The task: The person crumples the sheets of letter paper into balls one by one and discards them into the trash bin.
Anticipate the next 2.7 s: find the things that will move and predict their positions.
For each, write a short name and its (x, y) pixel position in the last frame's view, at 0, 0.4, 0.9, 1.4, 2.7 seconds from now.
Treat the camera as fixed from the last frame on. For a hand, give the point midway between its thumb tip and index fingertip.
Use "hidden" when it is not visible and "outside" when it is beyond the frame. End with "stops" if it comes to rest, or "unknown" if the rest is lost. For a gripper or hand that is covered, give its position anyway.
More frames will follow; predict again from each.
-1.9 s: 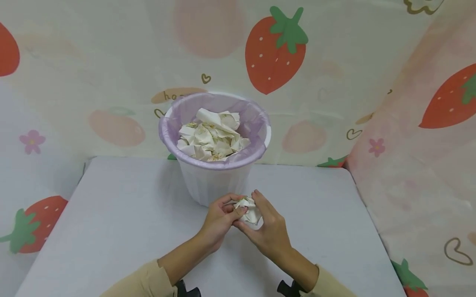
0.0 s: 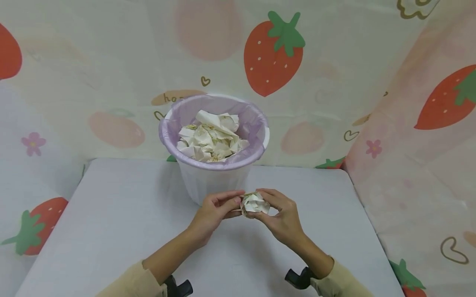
crumpled white paper ball: (254, 205) (269, 193) (282, 148) (269, 119) hidden
left hand: (241, 194) (224, 186) (186, 151) (178, 149) unknown
right hand: (248, 200) (261, 189) (273, 147) (260, 122) unknown

